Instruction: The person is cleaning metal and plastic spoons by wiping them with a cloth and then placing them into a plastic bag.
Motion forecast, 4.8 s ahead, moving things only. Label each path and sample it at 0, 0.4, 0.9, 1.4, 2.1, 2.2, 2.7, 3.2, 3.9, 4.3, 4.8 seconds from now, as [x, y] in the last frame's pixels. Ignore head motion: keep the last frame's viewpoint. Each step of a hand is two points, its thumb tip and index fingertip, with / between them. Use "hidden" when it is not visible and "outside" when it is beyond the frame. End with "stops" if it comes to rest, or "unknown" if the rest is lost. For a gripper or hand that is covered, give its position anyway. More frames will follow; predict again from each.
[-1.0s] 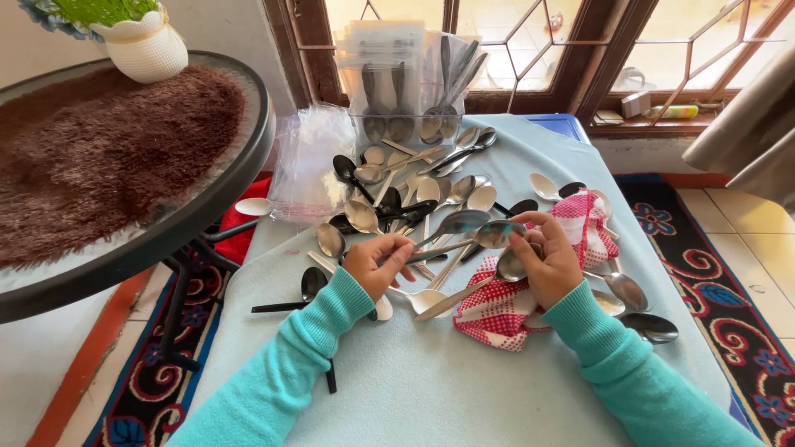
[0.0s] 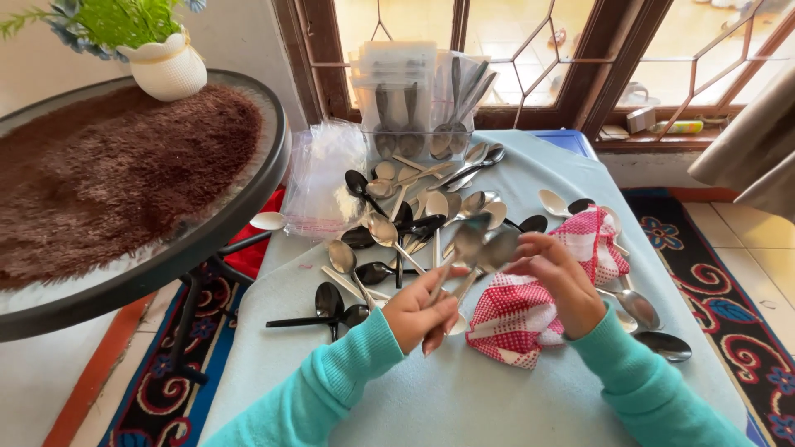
pair of metal spoons: [466, 267] [429, 238] [426, 237] [444, 260] [469, 293] [475, 287] [474, 292] [474, 297] [476, 294] [471, 268] [484, 271]
red and white checkered cloth: [542, 293] [539, 292] [619, 166] [412, 272] [457, 256] [473, 253] [455, 266] [476, 252] [468, 257] [473, 237] [478, 236]
left hand: [452, 302]/[467, 270] [433, 271]/[435, 241] [418, 256]/[437, 269] [452, 278]/[457, 292] [470, 306]/[472, 307] [467, 311]/[466, 316] [468, 310]/[475, 306] [470, 316]/[464, 322] [471, 313]/[465, 320] [459, 297]/[467, 306] [464, 298]/[471, 318]
right hand: [536, 263]/[519, 237] [517, 299]/[509, 285] [655, 189]/[694, 182] [395, 276]/[396, 248] [455, 253]/[455, 241] [472, 234]/[481, 234] [433, 291]/[425, 278] [476, 232]/[497, 244] [460, 234]/[482, 248] [493, 208]/[467, 209] [595, 215]/[524, 180]

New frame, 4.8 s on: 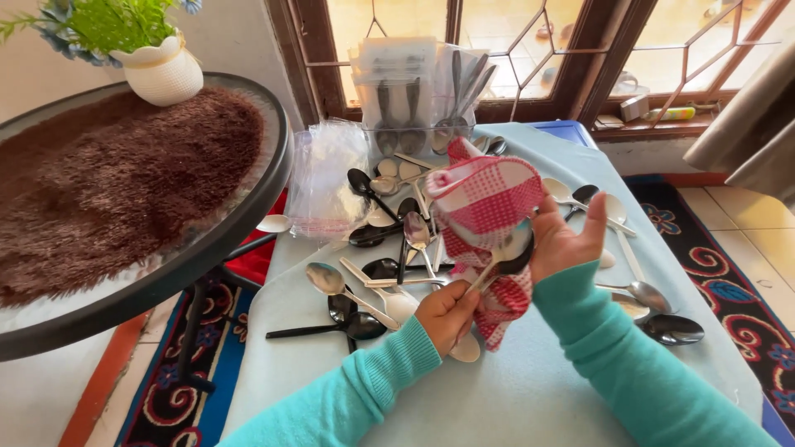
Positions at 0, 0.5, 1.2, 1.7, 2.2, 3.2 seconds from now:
pair of metal spoons: [492, 264] [481, 255] [456, 245] [450, 239] [418, 247] [467, 212]
red and white checkered cloth: [487, 230] [487, 220] [474, 266] [490, 267] [478, 260] [478, 260]
left hand: [473, 293]/[481, 312] [464, 283]/[476, 301] [449, 271]/[460, 289] [451, 272]/[461, 291] [436, 258]/[446, 263] [325, 228]/[324, 223]
right hand: [606, 203]/[531, 171] [596, 198]/[528, 168] [501, 257]/[488, 192] [496, 220]/[519, 190] [426, 288]/[427, 299] [455, 237]/[444, 259]

